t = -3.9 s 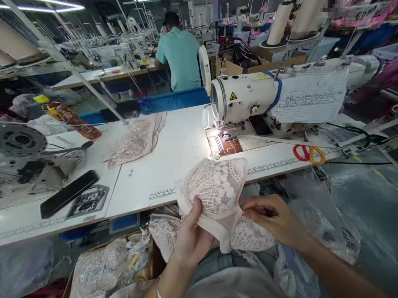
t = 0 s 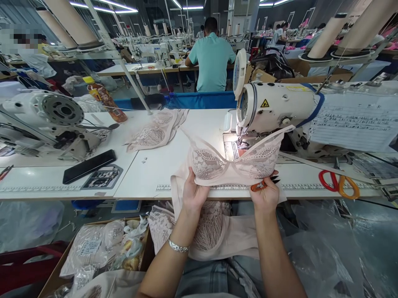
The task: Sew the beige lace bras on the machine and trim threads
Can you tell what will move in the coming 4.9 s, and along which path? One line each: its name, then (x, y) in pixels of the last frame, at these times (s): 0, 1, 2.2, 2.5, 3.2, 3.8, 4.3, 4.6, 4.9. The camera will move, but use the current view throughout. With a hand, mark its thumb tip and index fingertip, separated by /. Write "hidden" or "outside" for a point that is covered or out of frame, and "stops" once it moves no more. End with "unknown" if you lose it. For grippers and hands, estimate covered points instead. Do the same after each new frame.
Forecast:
beige lace bra: (231, 167) (229, 189) (231, 163) (235, 131) (233, 93) (217, 198) (223, 212) (223, 211) (233, 223)
orange thread snips: (264, 184) hidden (268, 182) (291, 158) (311, 129) (249, 243) (265, 227) (256, 223) (265, 224)
left hand: (191, 167)/(201, 158) (185, 170)/(190, 176) (182, 160)/(192, 148) (168, 132)/(180, 111) (137, 95)/(135, 50) (197, 197)/(199, 188) (195, 197)/(218, 195) (224, 218)/(227, 211) (224, 213)/(226, 221)

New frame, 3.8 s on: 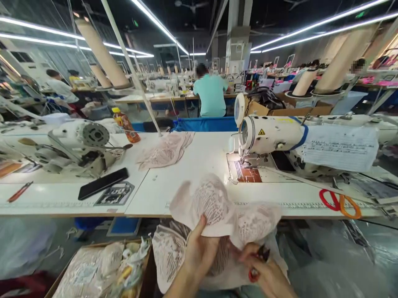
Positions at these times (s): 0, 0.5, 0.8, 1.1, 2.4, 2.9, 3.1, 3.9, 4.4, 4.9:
beige lace bra: (225, 215) (232, 228) (232, 228) (242, 240) (251, 246) (249, 245) (254, 261) (249, 247) (258, 252) (265, 256)
orange thread snips: (259, 262) (273, 243) (263, 240) (272, 240) (287, 275) (282, 266) (308, 278) (299, 245) (287, 253) (298, 256)
left hand: (206, 215)/(209, 205) (206, 213)/(227, 211) (233, 235)/(235, 229) (233, 229)/(235, 239) (239, 237)/(235, 237) (239, 239)/(235, 239) (233, 234)/(230, 240) (225, 228)/(225, 230) (268, 270)/(262, 249) (265, 247)/(260, 256)
right hand: (250, 254)/(251, 258) (254, 236)/(260, 248) (246, 234)/(253, 247) (253, 235)/(264, 254) (275, 254)/(270, 259) (269, 251)/(266, 256) (290, 278)/(298, 293) (278, 233)/(280, 238) (272, 250)/(281, 261) (278, 258)/(278, 251)

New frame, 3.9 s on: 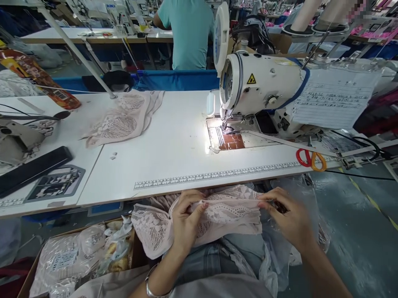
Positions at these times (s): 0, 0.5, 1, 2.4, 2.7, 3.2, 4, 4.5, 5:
beige lace bra: (230, 215) (239, 222) (246, 224) (251, 226) (251, 228) (252, 227) (252, 222) (247, 217) (238, 215)
orange thread snips: (278, 207) (267, 218) (277, 219) (264, 204) (261, 209) (259, 208) (278, 208) (341, 215) (259, 215)
left hand: (205, 201)/(205, 203) (249, 238)/(243, 218) (247, 217)/(241, 225) (260, 210)/(258, 215) (260, 213)/(256, 222) (260, 211)/(258, 219) (249, 210)/(241, 208) (218, 207)/(217, 207) (232, 216)/(223, 221)
right hand: (259, 199)/(259, 202) (253, 217)/(261, 225) (258, 225)/(258, 215) (271, 202)/(261, 212) (255, 210)/(257, 210) (257, 206)/(257, 206) (261, 202)/(263, 209) (308, 202)/(304, 205) (251, 207)/(244, 200)

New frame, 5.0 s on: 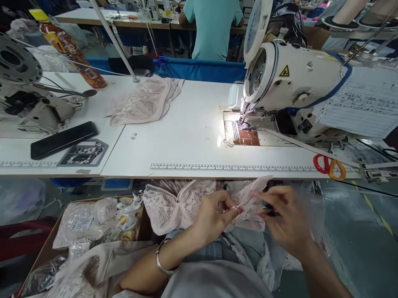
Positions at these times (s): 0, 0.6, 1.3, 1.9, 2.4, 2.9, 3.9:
beige lace bra: (249, 207) (253, 222) (243, 239) (243, 238) (243, 237) (245, 229) (236, 190)
orange thread snips: (271, 210) (298, 278) (271, 205) (271, 215) (272, 214) (277, 213) (290, 192)
left hand: (241, 208)/(232, 211) (244, 233)/(231, 235) (233, 235)/(236, 230) (231, 229)/(246, 227) (235, 234)/(233, 226) (226, 190)/(218, 186) (210, 164)/(243, 162)
right hand: (263, 202)/(257, 194) (280, 241)/(276, 253) (255, 214)/(273, 214) (250, 226)/(251, 233) (254, 226)/(251, 230) (259, 227)/(259, 231) (271, 187)/(273, 198)

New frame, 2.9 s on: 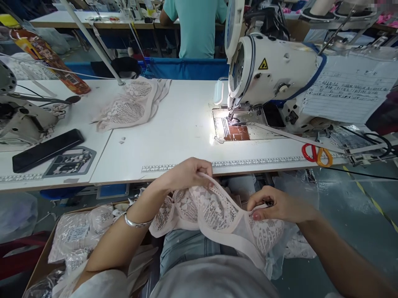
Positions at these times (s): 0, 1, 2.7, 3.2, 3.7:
beige lace bra: (236, 222) (224, 184) outside outside hidden
orange thread snips: (266, 203) (276, 181) hidden hidden hidden
left hand: (217, 185)/(208, 182) (196, 161)/(230, 157) outside outside unknown
right hand: (249, 218)/(251, 222) (257, 178)/(261, 189) unknown

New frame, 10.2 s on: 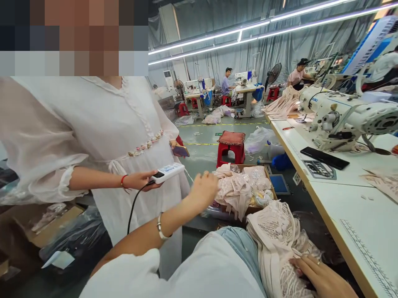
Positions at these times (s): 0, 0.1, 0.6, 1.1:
white corded device with label: (168, 172) (168, 172) (214, 168) (310, 202)
left hand: (217, 189)/(215, 184) (204, 175)/(200, 167) (203, 175)/(200, 169) (275, 203)/(282, 189)

